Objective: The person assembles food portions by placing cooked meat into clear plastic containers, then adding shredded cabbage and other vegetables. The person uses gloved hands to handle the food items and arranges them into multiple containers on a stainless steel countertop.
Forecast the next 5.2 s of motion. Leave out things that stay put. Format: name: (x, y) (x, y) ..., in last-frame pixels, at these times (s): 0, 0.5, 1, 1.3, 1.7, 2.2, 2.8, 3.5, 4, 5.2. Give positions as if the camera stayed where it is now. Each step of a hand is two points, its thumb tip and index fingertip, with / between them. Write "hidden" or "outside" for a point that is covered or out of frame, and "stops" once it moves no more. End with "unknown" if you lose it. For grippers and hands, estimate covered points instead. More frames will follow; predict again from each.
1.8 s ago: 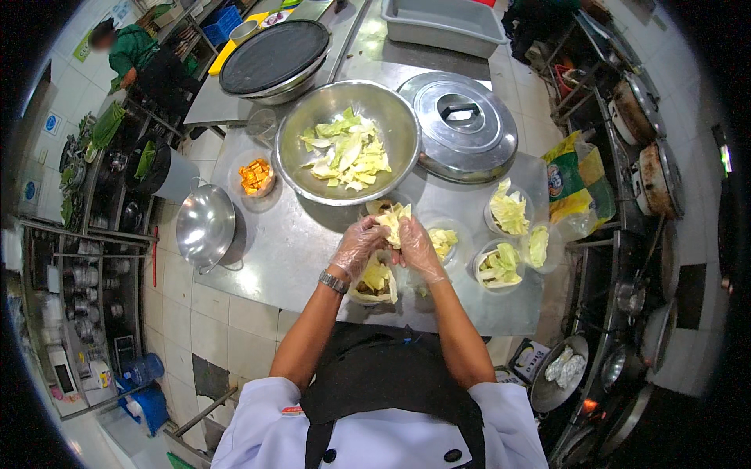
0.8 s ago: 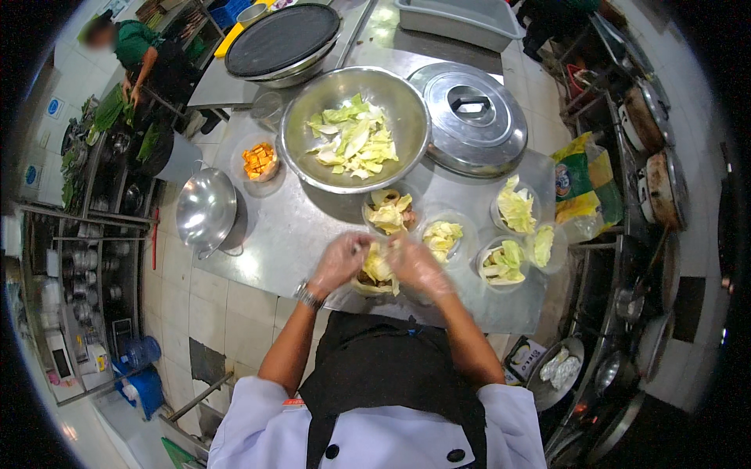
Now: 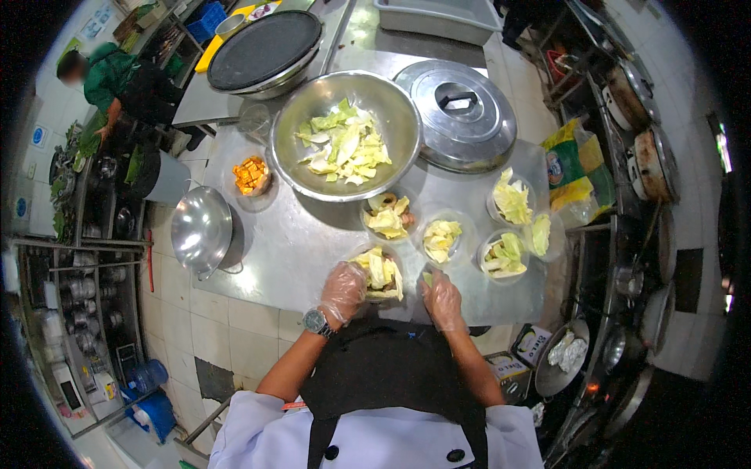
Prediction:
long cabbage leaf piece: hidden hidden hidden (282, 165) (468, 242) (491, 249) hidden hidden hidden hidden
small handful of cabbage: hidden hidden hidden (341, 155) (499, 227) (538, 240) hidden hidden hidden hidden
left hand: (362, 284)/(367, 275) (330, 176)/(332, 165) (312, 168)/(307, 167) (289, 178)/(291, 171) (461, 253)/(460, 239) (486, 274)/(494, 250) (438, 309)/(444, 289) (392, 286)/(377, 273) (368, 341)/(341, 332) (450, 269)/(441, 267)
right hand: (426, 280)/(433, 277) (446, 252)/(448, 243) (360, 175)/(365, 174) (341, 158)/(339, 157) (499, 219)/(499, 215) (546, 232)/(547, 229) (509, 193)/(506, 184) (405, 219)/(401, 211) (418, 203)/(410, 193) (491, 294)/(491, 288)

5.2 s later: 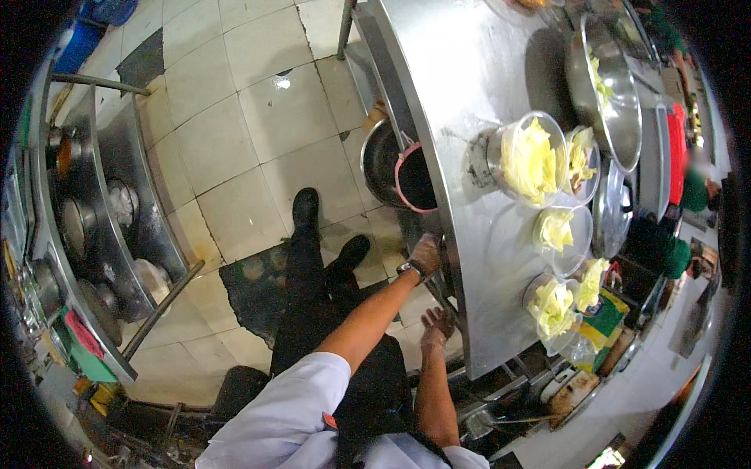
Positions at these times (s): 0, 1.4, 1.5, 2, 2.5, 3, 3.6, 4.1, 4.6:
steel bowl of green beans and corn: hidden (407, 274) (404, 273) (340, 253) (321, 226) (364, 222) (422, 278) (431, 278) (433, 281)
small handful of green beans: hidden hidden hidden hidden hidden (412, 214) (501, 259) (559, 178) (561, 145)
left hand: (444, 251)/(442, 240) (380, 270)/(369, 270) (373, 267)/(362, 269) (281, 273)/(274, 274) (215, 246)/(212, 254) (227, 242)/(227, 239) (324, 338)/(327, 326) (331, 336)/(334, 331) (335, 338)/(338, 331)
right hand: (445, 311)/(445, 306) (450, 279)/(451, 273) (453, 274)/(454, 268) (391, 262)/(399, 247) (336, 238)/(337, 195) (408, 229)/(411, 204) (512, 253)/(494, 233) (564, 183)/(546, 165) (558, 149)/(551, 132)

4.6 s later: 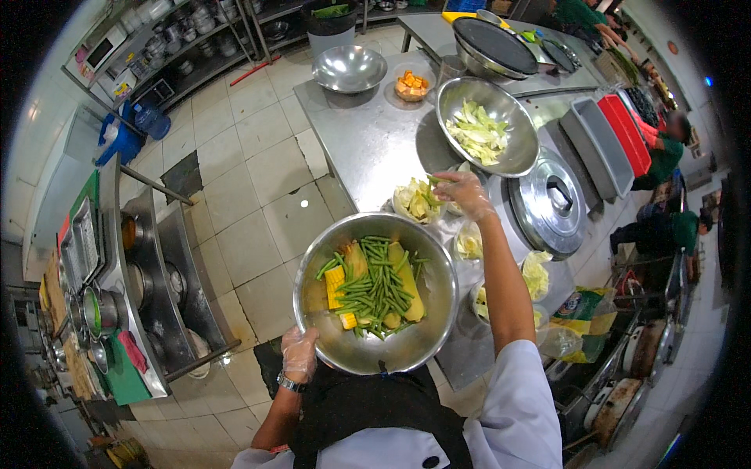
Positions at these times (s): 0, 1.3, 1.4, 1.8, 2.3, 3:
steel bowl of green beans and corn: (375, 293) (375, 293) (375, 294) (375, 294) (381, 303) (389, 310)
small handful of green beans: (435, 181) (466, 198) stops
few green beans: hidden hidden hidden (412, 266) (478, 237) (472, 242)
left hand: (316, 333)/(319, 330) (318, 332)/(319, 332) (317, 332)/(318, 331) (316, 338)/(316, 339) (323, 348)/(325, 346) (322, 340)/(320, 343)
right hand: (438, 184)/(435, 176) (397, 281)/(392, 255) (394, 295)/(383, 271) (408, 272)/(406, 265) (475, 247)/(471, 236) (398, 309)/(396, 288)

